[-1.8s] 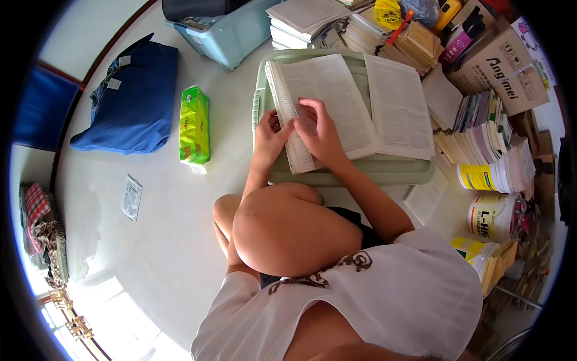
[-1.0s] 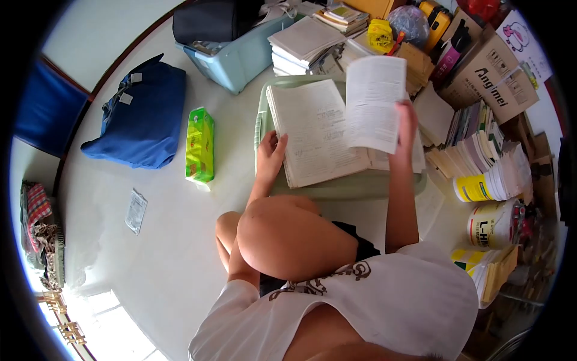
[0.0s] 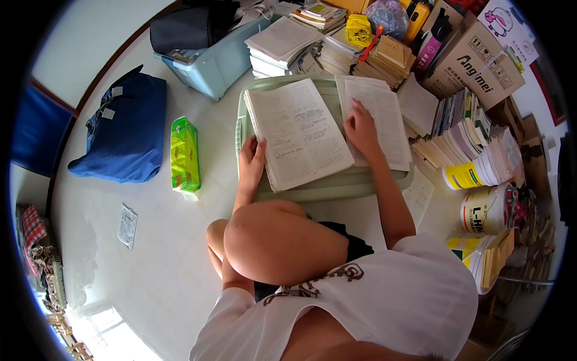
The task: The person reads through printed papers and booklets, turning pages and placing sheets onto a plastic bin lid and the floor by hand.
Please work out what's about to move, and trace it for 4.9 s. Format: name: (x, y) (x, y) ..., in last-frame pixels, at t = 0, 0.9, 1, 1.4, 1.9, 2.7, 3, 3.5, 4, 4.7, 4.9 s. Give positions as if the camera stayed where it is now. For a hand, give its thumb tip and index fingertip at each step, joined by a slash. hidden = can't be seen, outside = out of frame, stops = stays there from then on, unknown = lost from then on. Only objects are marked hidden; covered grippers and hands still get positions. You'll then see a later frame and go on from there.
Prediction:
printed sheet: (377, 117) (363, 126) (363, 126) (363, 126) (363, 126) (363, 126) hidden hidden hidden hidden hidden
printed sheet with handwritten notes: (300, 133) (301, 126) (301, 127) (304, 125) (299, 118) (401, 104) (380, 122) (374, 122) stops
right hand: (347, 120)/(352, 119) (266, 153)/(273, 128) (265, 154)/(273, 129) (271, 150)/(275, 131) (309, 127)/(310, 128) (373, 112)/(378, 111) (353, 119)/(358, 118) (289, 141)/(289, 121) (267, 152)/(271, 128) stops

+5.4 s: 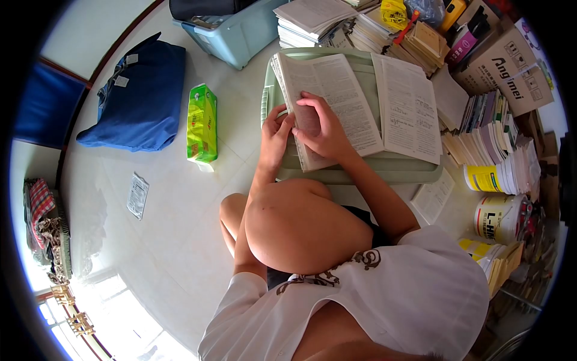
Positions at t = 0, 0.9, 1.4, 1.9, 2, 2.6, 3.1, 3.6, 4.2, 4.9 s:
printed sheet: (333, 106) (334, 106) (335, 106) (319, 100) (342, 81) (466, 100) (415, 107) stops

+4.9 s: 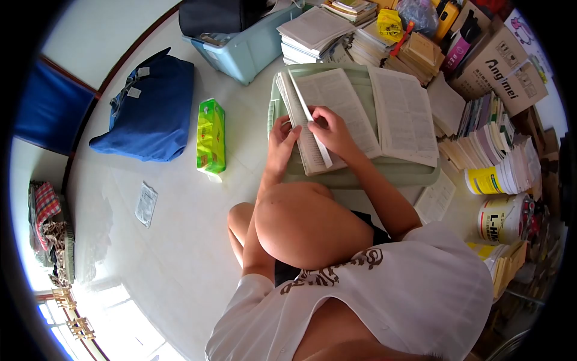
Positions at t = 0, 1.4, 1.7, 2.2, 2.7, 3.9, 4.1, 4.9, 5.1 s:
printed sheet: (330, 114) (409, 115) (404, 114) (404, 114) (404, 114) (404, 114) (404, 114) hidden hidden
printed sheet: hidden (330, 120) (330, 120) (333, 115) (334, 116) (385, 75) (460, 75) (414, 116) (412, 126)
right hand: (310, 124)/(314, 120) (378, 108)/(384, 110) (342, 119)/(345, 107) (301, 134)/(310, 110) (303, 135)/(310, 112) (412, 91)/(414, 83) (471, 104)/(478, 94) (378, 119)/(387, 111) (354, 119)/(356, 105)

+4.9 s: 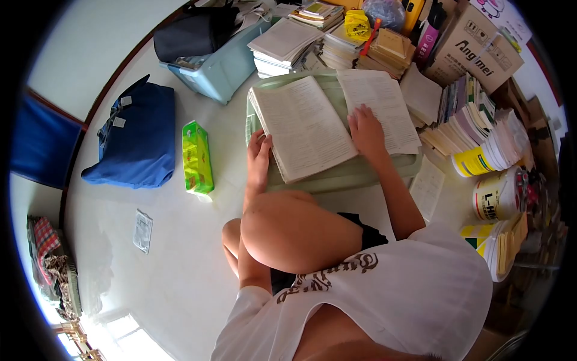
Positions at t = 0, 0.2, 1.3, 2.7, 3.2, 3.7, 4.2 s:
printed sheet: (380, 109) (372, 118) (372, 118) (372, 118) (372, 118) hidden hidden
printed sheet: (305, 127) (305, 127) (304, 124) (402, 81) (410, 87) (382, 110) (377, 112)
right hand: (350, 120)/(359, 110) (325, 122)/(326, 108) (275, 148)/(275, 119) (428, 81)/(422, 86) (379, 90)/(385, 93) (356, 102)/(353, 99) (281, 144)/(284, 126)

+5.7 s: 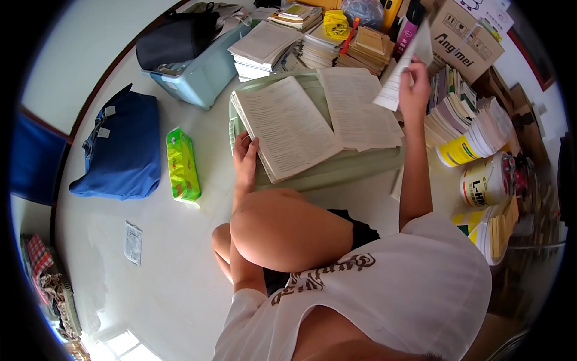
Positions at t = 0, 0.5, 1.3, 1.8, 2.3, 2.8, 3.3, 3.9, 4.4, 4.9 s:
printed sheet: (406, 68) (362, 106) hidden hidden hidden hidden hidden hidden hidden hidden
sheaf of loose printed pages: (359, 108) (359, 108) (362, 107) (363, 106) (360, 90) (294, 135) (286, 120) (292, 90) (286, 67) (286, 85)
left hand: (256, 139)/(252, 131) (256, 138)/(253, 130) (256, 138)/(252, 131) (256, 138)/(251, 131) (237, 142)/(230, 132) (229, 136)/(253, 128) (261, 127)/(255, 114) (260, 86)/(234, 72) (265, 94)/(257, 87) (265, 100)/(239, 82)
right hand: (403, 71)/(409, 69) (342, 110)/(346, 101) (327, 111)/(338, 86) (332, 108)/(335, 81) (357, 87)/(361, 71) (265, 145)/(270, 129) (325, 100)/(329, 82) (331, 84)/(334, 66) (318, 86)/(319, 75) (313, 96)/(314, 83)

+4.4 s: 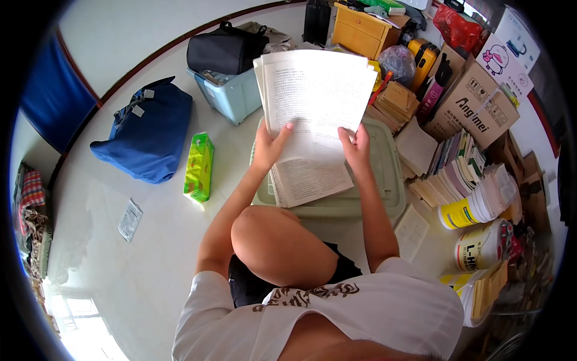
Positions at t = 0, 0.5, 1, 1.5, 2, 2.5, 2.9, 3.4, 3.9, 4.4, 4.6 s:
sheaf of loose printed pages: (315, 106) (311, 122) (308, 115) (315, 133) (314, 128) (353, 128) (431, 192) (408, 238) (410, 236) (408, 235) (413, 228)
left hand: (292, 125)/(287, 118) (291, 130)/(274, 109) (292, 135)/(279, 119) (293, 132)/(286, 116) (298, 147)/(299, 138) (331, 160)/(331, 159) (408, 209)/(411, 204) (387, 210)/(386, 207) (369, 189)/(370, 185) (357, 196)/(359, 193) (354, 191)/(356, 189)
right hand: (337, 130)/(340, 120) (331, 137)/(335, 126) (329, 139)/(333, 129) (338, 139)/(340, 128) (335, 143)/(336, 135) (373, 163)/(372, 158) (444, 221)/(448, 216) (415, 256)/(425, 259) (388, 237)/(407, 236) (391, 243)/(404, 236) (406, 243)/(409, 238)

